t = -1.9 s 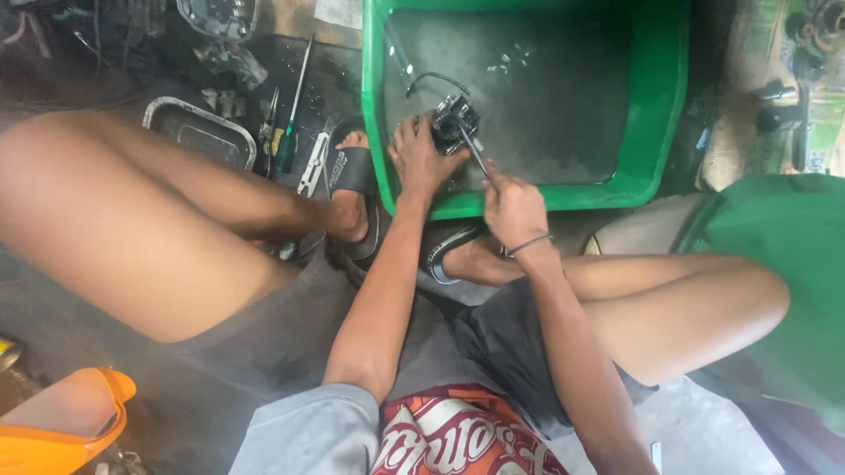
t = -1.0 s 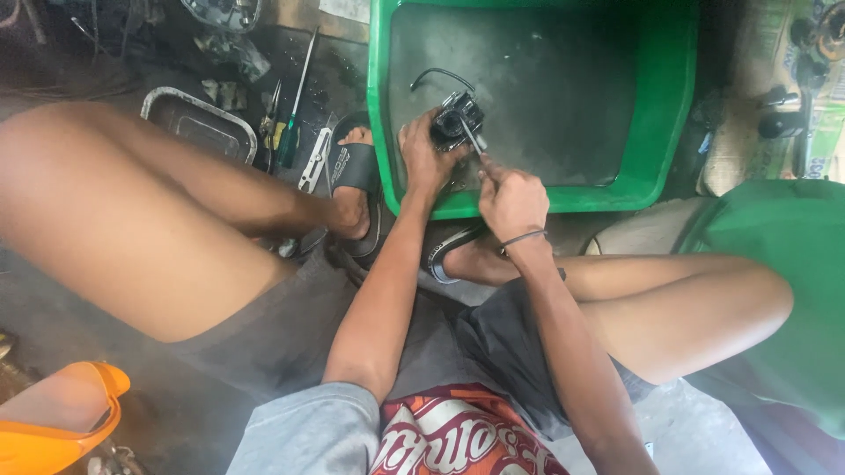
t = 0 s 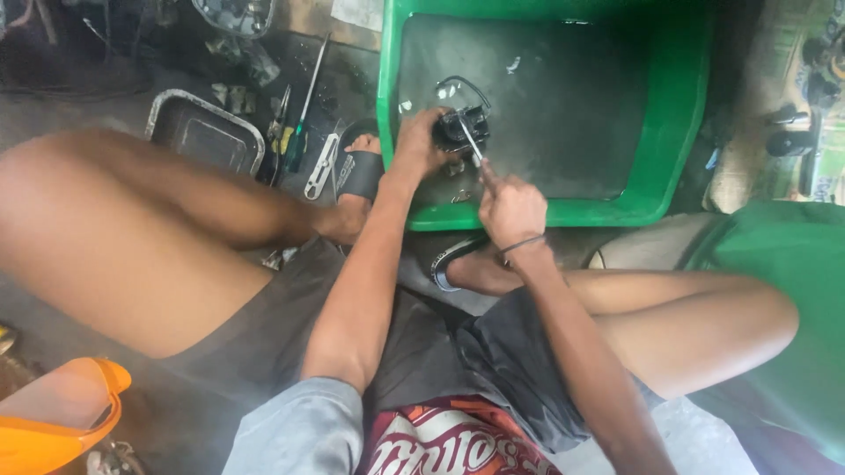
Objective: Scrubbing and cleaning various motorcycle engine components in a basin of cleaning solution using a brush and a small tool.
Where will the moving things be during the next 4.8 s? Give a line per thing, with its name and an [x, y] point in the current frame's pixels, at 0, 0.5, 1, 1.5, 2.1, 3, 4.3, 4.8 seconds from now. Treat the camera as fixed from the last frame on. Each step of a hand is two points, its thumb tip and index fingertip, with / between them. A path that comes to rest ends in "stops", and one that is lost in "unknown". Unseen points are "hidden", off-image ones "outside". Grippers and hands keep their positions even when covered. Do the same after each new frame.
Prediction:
small thin-handled cleaning brush: [474, 146] [476, 149] [490, 147] [486, 142] [489, 143] [490, 143] [485, 143] [503, 158]
right hand: [487, 186]/[482, 167] [491, 169]/[493, 173] [508, 174]/[503, 164] [501, 173]/[494, 155] [507, 174]/[501, 160] [520, 167]/[507, 150] [511, 170]/[503, 162] [512, 174]/[513, 172]

